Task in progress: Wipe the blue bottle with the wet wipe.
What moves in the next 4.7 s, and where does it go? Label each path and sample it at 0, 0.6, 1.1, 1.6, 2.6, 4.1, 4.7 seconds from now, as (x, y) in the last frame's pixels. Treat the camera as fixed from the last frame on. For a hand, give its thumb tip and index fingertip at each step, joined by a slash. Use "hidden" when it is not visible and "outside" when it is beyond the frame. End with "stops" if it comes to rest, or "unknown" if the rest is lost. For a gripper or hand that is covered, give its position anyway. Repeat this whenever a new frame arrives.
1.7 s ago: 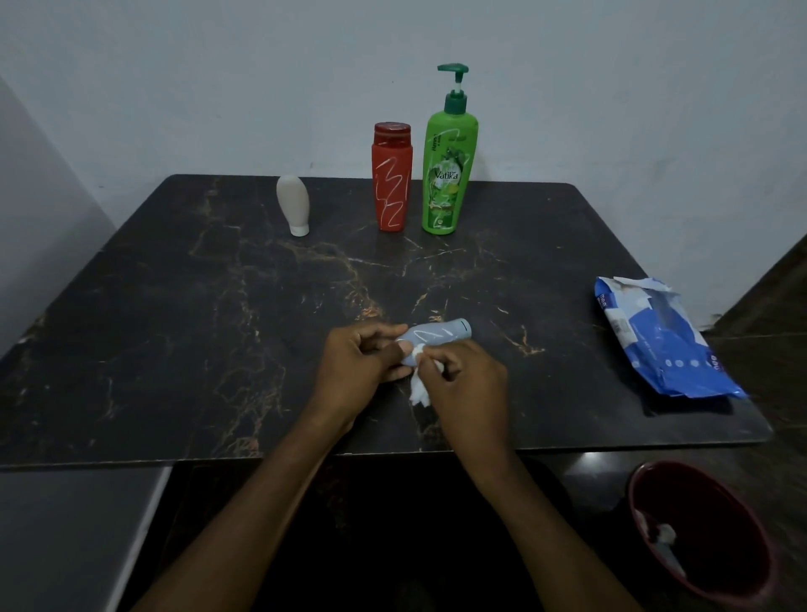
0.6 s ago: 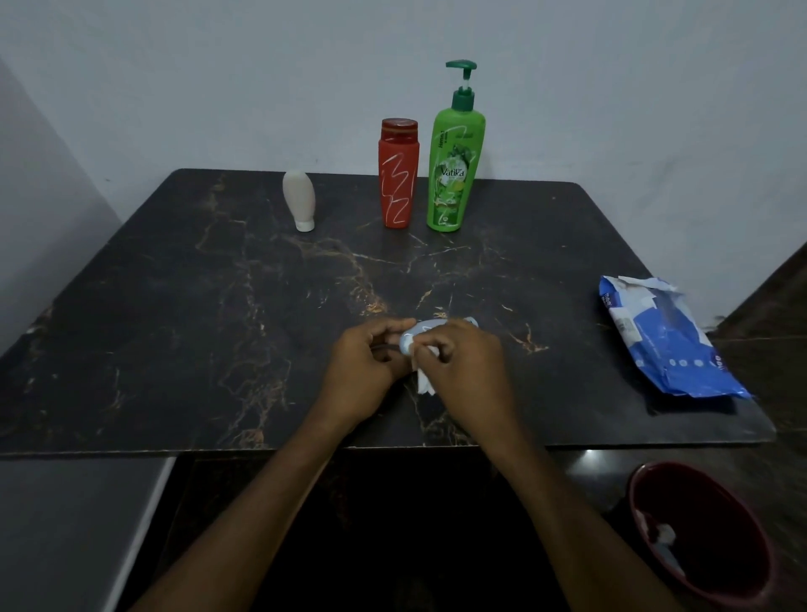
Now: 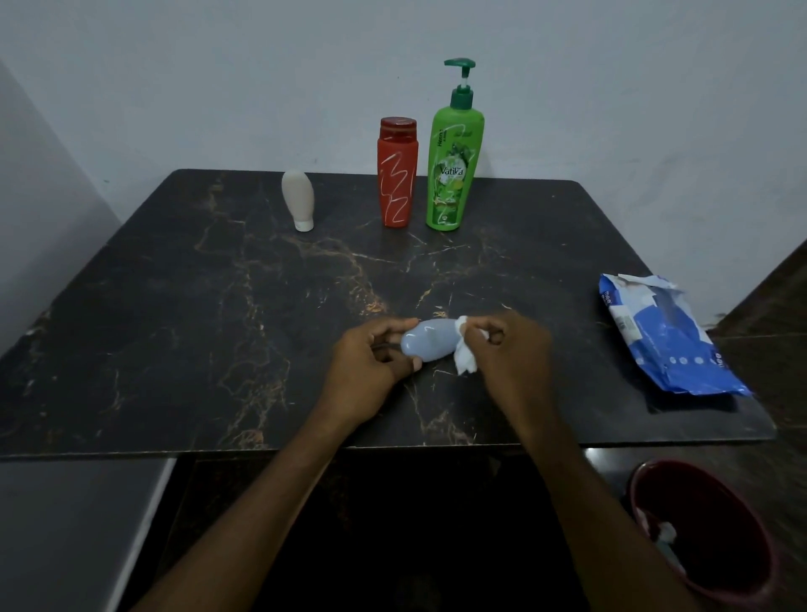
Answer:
small blue bottle: (436, 338) (422, 340) (435, 340) (426, 342) (415, 345) (408, 340) (438, 333)
white wet wipe: (464, 350) (437, 352) (458, 347) (446, 350) (429, 353) (424, 353) (456, 358)
right hand: (469, 324)/(467, 328) (436, 324)/(436, 332) (467, 324)/(468, 325) (450, 330)/(447, 326) (430, 331)/(426, 326) (432, 342)/(425, 328) (460, 342)/(456, 334)

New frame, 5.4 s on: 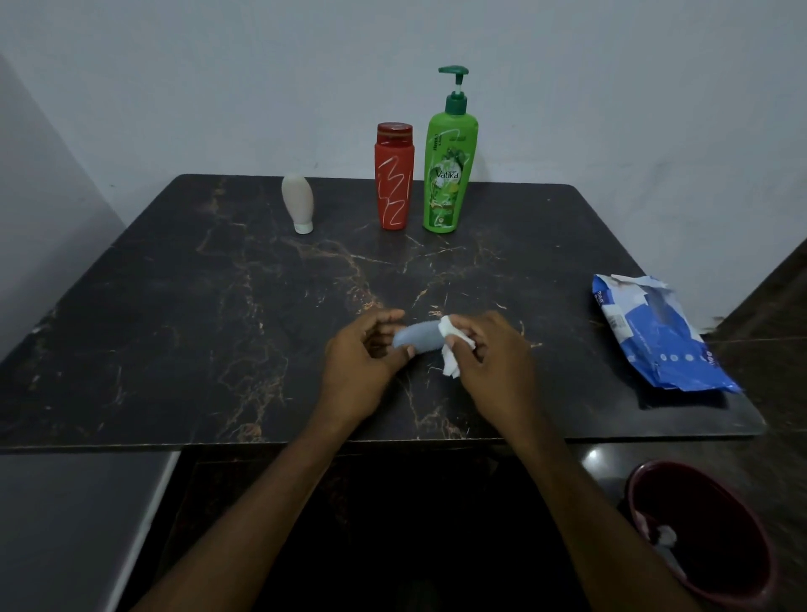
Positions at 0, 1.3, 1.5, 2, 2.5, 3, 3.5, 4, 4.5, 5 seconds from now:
small blue bottle: (425, 336) (441, 345) (442, 339) (426, 338) (432, 339) (425, 342) (422, 340) (414, 349) (420, 346) (419, 341)
white wet wipe: (450, 344) (463, 358) (423, 372) (416, 351) (444, 359) (447, 337) (474, 341) (439, 354) (453, 357) (459, 351)
left hand: (412, 349)/(403, 316) (425, 373)/(420, 328) (416, 372)/(417, 329) (414, 372)/(419, 330) (421, 371)/(419, 330) (417, 358)/(423, 294) (404, 359)/(401, 324) (407, 369)/(400, 342) (412, 365)/(407, 338) (414, 352)/(396, 359)
right hand: (454, 335)/(452, 317) (469, 346)/(463, 341) (427, 373)/(419, 368) (426, 350)/(416, 354) (446, 345)/(439, 348) (430, 328)/(433, 328) (470, 321)/(470, 315) (441, 339)/(431, 335) (457, 340)/(451, 335) (468, 338)/(462, 332)

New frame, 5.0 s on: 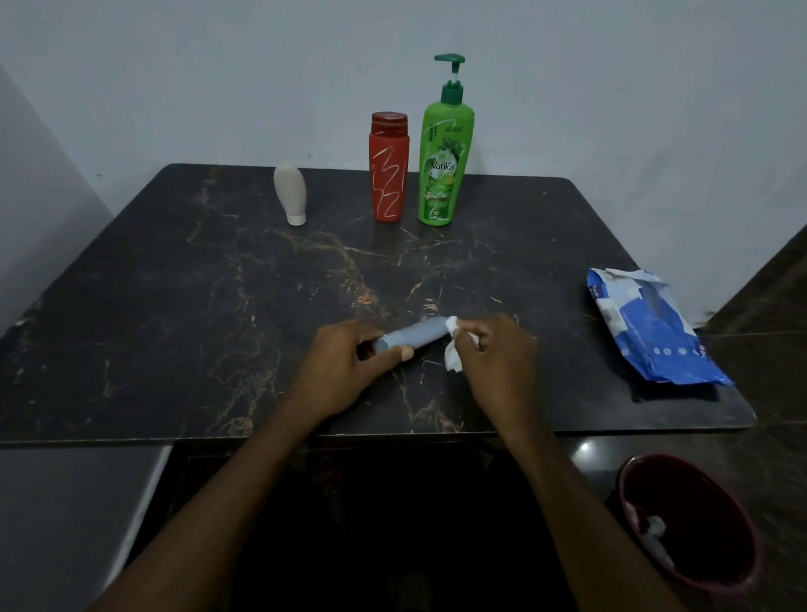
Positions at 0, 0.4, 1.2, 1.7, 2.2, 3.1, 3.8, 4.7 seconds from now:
white wet wipe: (454, 344) (445, 340) (450, 326) (429, 321) (452, 329) (470, 346) (441, 334) (450, 333)
left hand: (408, 346)/(390, 353) (407, 337)/(387, 355) (398, 365)/(387, 345) (395, 366)/(390, 341) (391, 348)/(390, 310) (426, 348)/(425, 314) (429, 345)/(414, 325) (413, 341)/(410, 329)
right hand: (463, 331)/(457, 325) (448, 324)/(444, 316) (460, 321)/(450, 308) (436, 317)/(420, 311) (454, 322)/(445, 315) (471, 329)/(466, 320) (444, 334)/(440, 332) (443, 331)/(440, 327)

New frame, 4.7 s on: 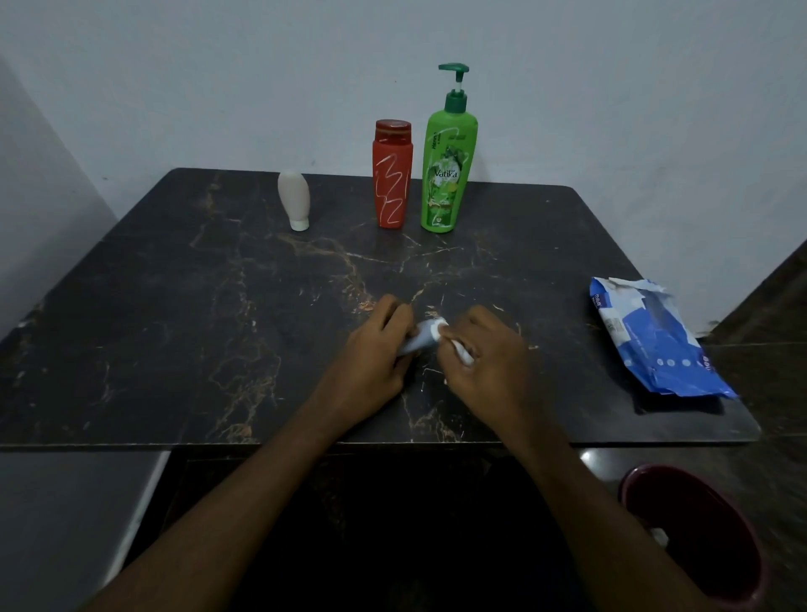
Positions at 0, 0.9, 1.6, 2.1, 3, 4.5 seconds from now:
small blue bottle: (419, 338) (428, 335) (418, 321) (411, 310) (412, 315) (357, 236)
white wet wipe: (451, 341) (458, 316) (463, 344) (472, 315) (465, 322) (426, 300)
left hand: (414, 349)/(411, 337) (416, 353)/(417, 330) (422, 337)/(411, 320) (417, 325)/(417, 297) (418, 328)/(421, 304) (348, 241)/(343, 221)
right hand: (444, 339)/(442, 335) (449, 304)/(434, 304) (467, 339)/(451, 332) (479, 294)/(473, 283) (452, 300)/(452, 301) (426, 280)/(423, 282)

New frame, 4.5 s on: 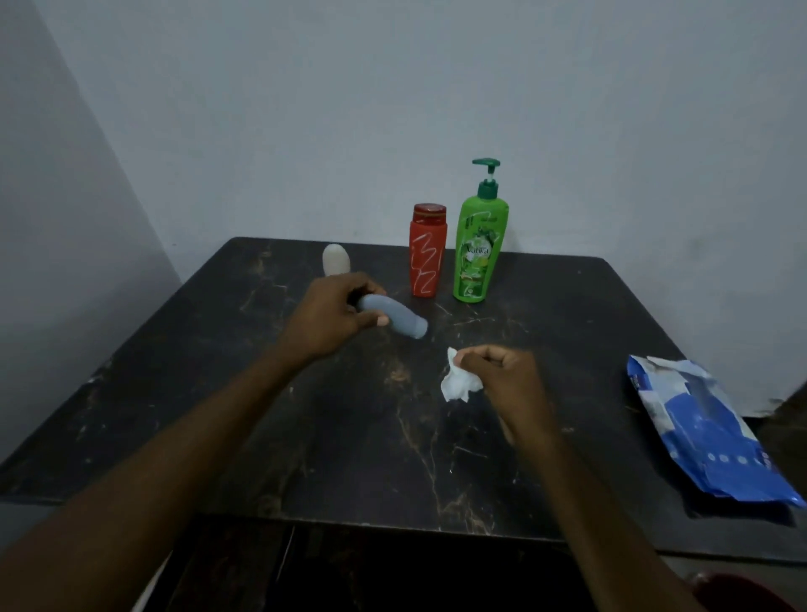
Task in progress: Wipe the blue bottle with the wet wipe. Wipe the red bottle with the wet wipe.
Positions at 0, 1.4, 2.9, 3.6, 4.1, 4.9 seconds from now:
small blue bottle: (393, 314) (378, 270) stops
white wet wipe: (458, 377) (433, 347) (438, 344) (528, 432) (534, 428) (467, 438)
red bottle: (426, 250) (426, 250) (413, 269) (457, 406) (456, 414) (456, 415)
left hand: (385, 319)/(381, 300) (375, 256)/(380, 246) (411, 243)/(403, 223) (414, 404)/(414, 372) (424, 447)/(414, 385) (422, 450)/(413, 391)
right hand: (458, 357)/(455, 359) (440, 331)/(435, 332) (443, 330)/(439, 331) (548, 423)/(544, 420) (544, 428)/(546, 421) (469, 437)/(465, 433)

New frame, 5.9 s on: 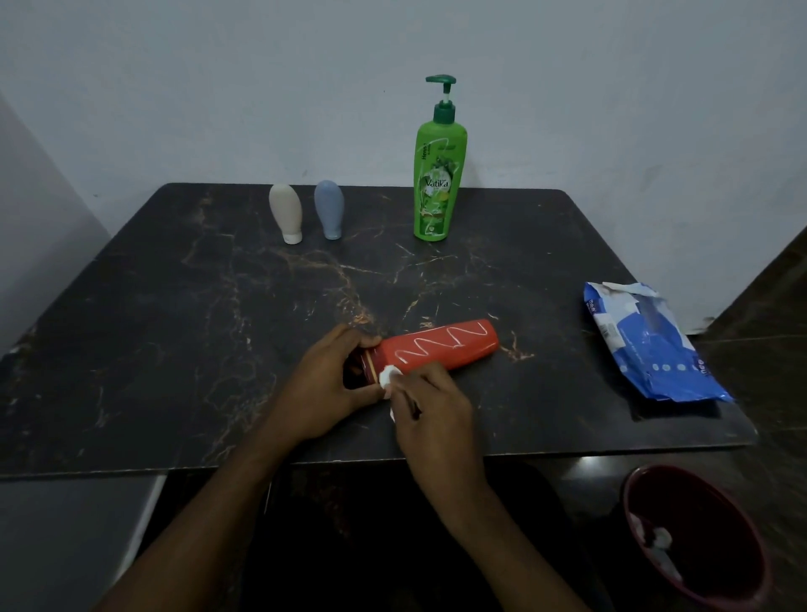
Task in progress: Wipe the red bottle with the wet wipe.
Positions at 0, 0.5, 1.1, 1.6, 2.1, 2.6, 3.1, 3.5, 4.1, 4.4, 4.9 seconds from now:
white wet wipe: (391, 380) (466, 360) (482, 355) (457, 360) (390, 365) (487, 350) (493, 346) (393, 351) (399, 340) (392, 378) (424, 344)
right hand: (395, 385)/(390, 384) (473, 351)/(467, 368) (492, 343)/(487, 359) (465, 351)/(457, 358) (394, 374)/(390, 369) (501, 342)/(494, 349) (507, 338)/(498, 340) (401, 357)/(394, 339) (402, 337)/(392, 327) (403, 378)/(395, 371) (428, 336)/(422, 329)

